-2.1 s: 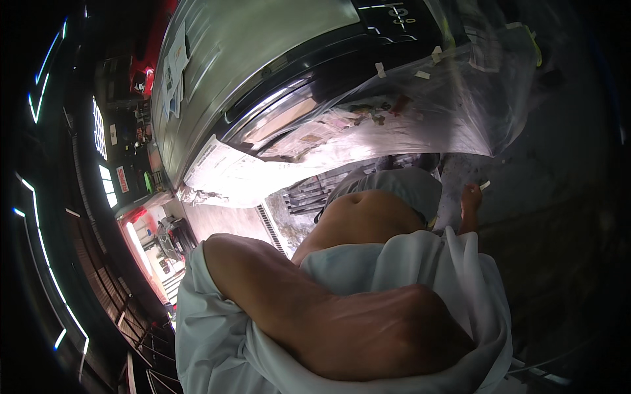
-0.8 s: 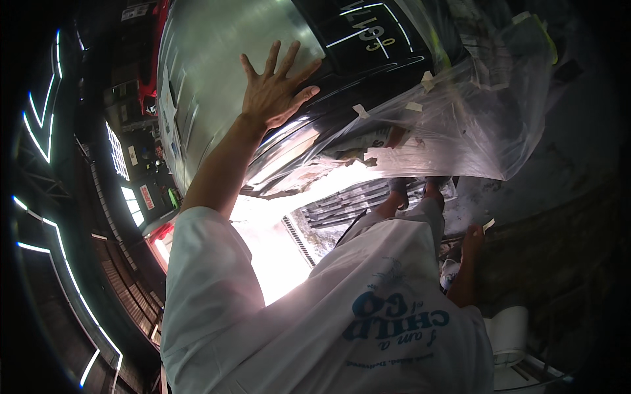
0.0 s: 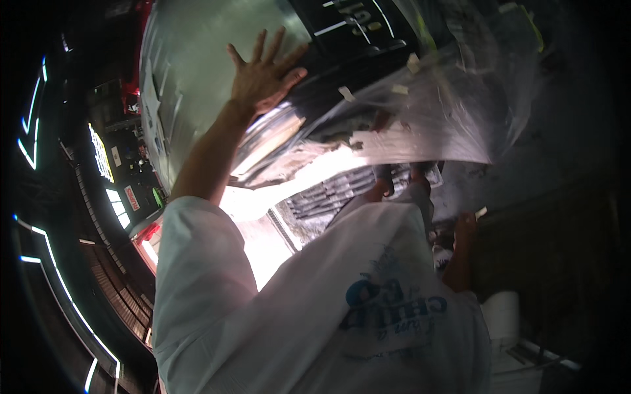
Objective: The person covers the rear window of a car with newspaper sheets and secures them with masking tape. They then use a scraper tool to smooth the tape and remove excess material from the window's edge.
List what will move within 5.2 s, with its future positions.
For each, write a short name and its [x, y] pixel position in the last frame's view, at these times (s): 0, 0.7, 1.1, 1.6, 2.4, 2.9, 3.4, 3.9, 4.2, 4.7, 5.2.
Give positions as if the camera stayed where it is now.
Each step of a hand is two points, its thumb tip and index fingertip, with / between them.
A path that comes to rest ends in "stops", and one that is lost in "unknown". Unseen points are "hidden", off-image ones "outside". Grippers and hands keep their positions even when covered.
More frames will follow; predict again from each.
roll of cream masking tape: [479, 214] [495, 211] [456, 167] [309, 204] [274, 238] [293, 239] [291, 234] [269, 235] [233, 229] [216, 201] [192, 157]
black square of sandpaper: hidden hidden hidden [305, 198] [305, 198] [305, 199] [294, 212] [271, 221] [253, 237] [303, 224] [424, 225]
left hand: [305, 72]/[303, 41] [324, 67]/[315, 30] [319, 233]/[319, 230] [317, 239]/[320, 240] [276, 238]/[279, 232] [289, 236]/[291, 236] [289, 234]/[292, 234] [268, 234]/[274, 231] [238, 228]/[242, 228] [217, 202]/[223, 197] [200, 140]/[193, 139]
right hand: [463, 213]/[463, 213] [478, 214]/[479, 213] [449, 176]/[459, 159] [314, 210]/[307, 194] [270, 235]/[264, 233] [310, 200]/[313, 197] [298, 211]/[299, 207] [277, 222]/[277, 217] [255, 240]/[254, 234] [304, 226]/[306, 215] [427, 220]/[430, 213]

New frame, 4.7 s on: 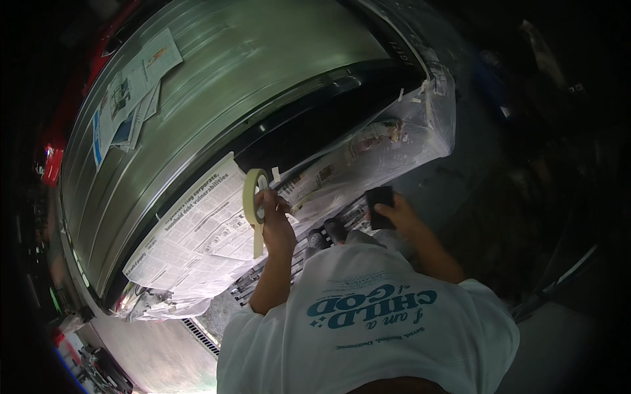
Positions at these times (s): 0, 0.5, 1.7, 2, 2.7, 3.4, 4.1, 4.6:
roll of cream masking tape: [256, 197] [278, 98] [296, 82] [298, 80] [298, 80] [404, 122] [424, 160] [431, 162]
black square of sandpaper: [381, 206] [444, 194] [394, 67] [394, 69] [425, 105] [427, 161] [418, 208] [406, 167]
left hand: [267, 193]/[272, 188] [306, 81]/[294, 79] [304, 77]/[296, 74] [305, 77]/[298, 73] [310, 73]/[302, 70] [428, 134]/[420, 134] [442, 187]/[438, 177] [420, 149]/[408, 139]
right hand: [377, 212]/[372, 204] [441, 193]/[439, 190] [389, 63]/[391, 59] [388, 66]/[390, 60] [427, 104]/[420, 100] [423, 156]/[423, 150] [424, 173]/[437, 148] [422, 169]/[414, 168]

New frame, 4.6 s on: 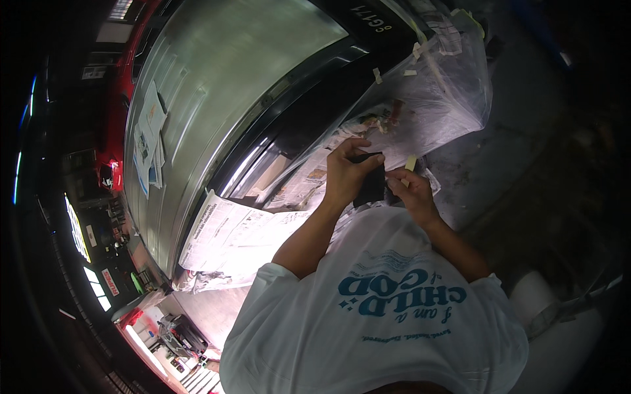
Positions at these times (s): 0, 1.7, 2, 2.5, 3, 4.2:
roll of cream masking tape: [410, 167] [453, 135] [426, 118] [445, 137] [448, 139] [434, 149]
black square of sandpaper: [369, 180] [425, 135] [386, 104] [307, 36] [329, 36] [334, 38]
left hand: [380, 160]/[369, 146] [358, 69]/[344, 62] [388, 94]/[389, 89] [318, 31]/[317, 34] [338, 38]/[330, 38] [344, 36]/[335, 38]
right hand: [393, 180]/[388, 176] [439, 143]/[435, 145] [405, 126]/[402, 127] [428, 139]/[424, 141] [431, 140]/[428, 143] [418, 147]/[414, 151]

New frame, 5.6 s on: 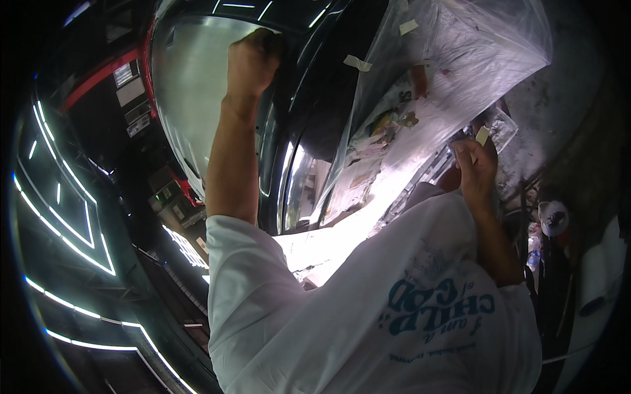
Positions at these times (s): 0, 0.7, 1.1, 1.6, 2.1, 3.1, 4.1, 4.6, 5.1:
roll of cream masking tape: [481, 139] [486, 131] [485, 134] [489, 137] [490, 135] [501, 136] [500, 137] stops
black square of sandpaper: [273, 43] [274, 39] [274, 41] [275, 43] [268, 36] [254, 44] [270, 41] [265, 47] [270, 42]
left hand: [280, 34]/[275, 38] [281, 32]/[275, 37] [279, 34]/[273, 40] [279, 36]/[273, 40] [280, 29]/[272, 35] [266, 36]/[260, 43] [278, 34]/[270, 37] [273, 42]/[267, 45] [277, 36]/[272, 40]
right hand: [458, 143]/[454, 146] [464, 138]/[460, 139] [463, 140]/[461, 140] [468, 142]/[465, 141] [468, 141]/[463, 142] [480, 140]/[476, 143] stops

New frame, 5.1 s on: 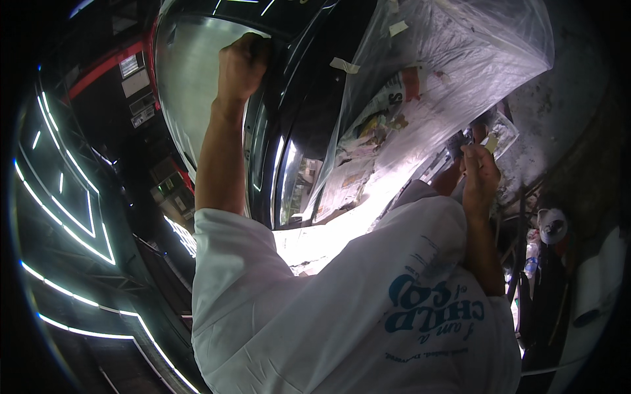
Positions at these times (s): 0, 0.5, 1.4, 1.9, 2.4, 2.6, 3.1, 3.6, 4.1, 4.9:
black square of sandpaper: [260, 45] [261, 45] [260, 40] [261, 37] [259, 42] [258, 45] [259, 37] [248, 55] [261, 42] [260, 45]
left hand: [267, 39]/[263, 43] [266, 40]/[262, 43] [269, 35]/[263, 39] [270, 34]/[264, 36] [269, 36]/[261, 40] [268, 38]/[260, 43] [271, 31]/[263, 35] [259, 48]/[252, 51] [268, 39]/[261, 44] [266, 40]/[260, 46]

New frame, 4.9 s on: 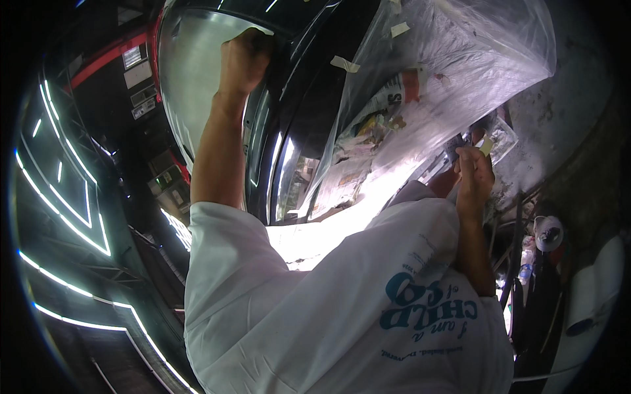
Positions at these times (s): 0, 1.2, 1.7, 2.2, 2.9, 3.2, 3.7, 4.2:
roll of cream masking tape: [485, 149] [487, 144] [487, 143] [491, 139] [484, 133] [489, 123] [496, 112] [500, 109]
black square of sandpaper: [263, 41] [261, 44] [262, 39] [260, 34] [262, 45] [265, 44] [255, 43] [247, 39]
left hand: [268, 37]/[263, 43] [267, 40]/[262, 44] [270, 35]/[265, 36] [270, 31]/[264, 37] [273, 39]/[267, 46] [271, 38]/[265, 46] [264, 39]/[261, 48] [252, 34]/[249, 44]
right hand: [463, 153]/[458, 150] [465, 150]/[458, 148] [464, 151]/[458, 149] [469, 145]/[462, 143] [463, 139]/[457, 140] [468, 133]/[463, 135] [477, 123]/[471, 124] [481, 120]/[476, 122]

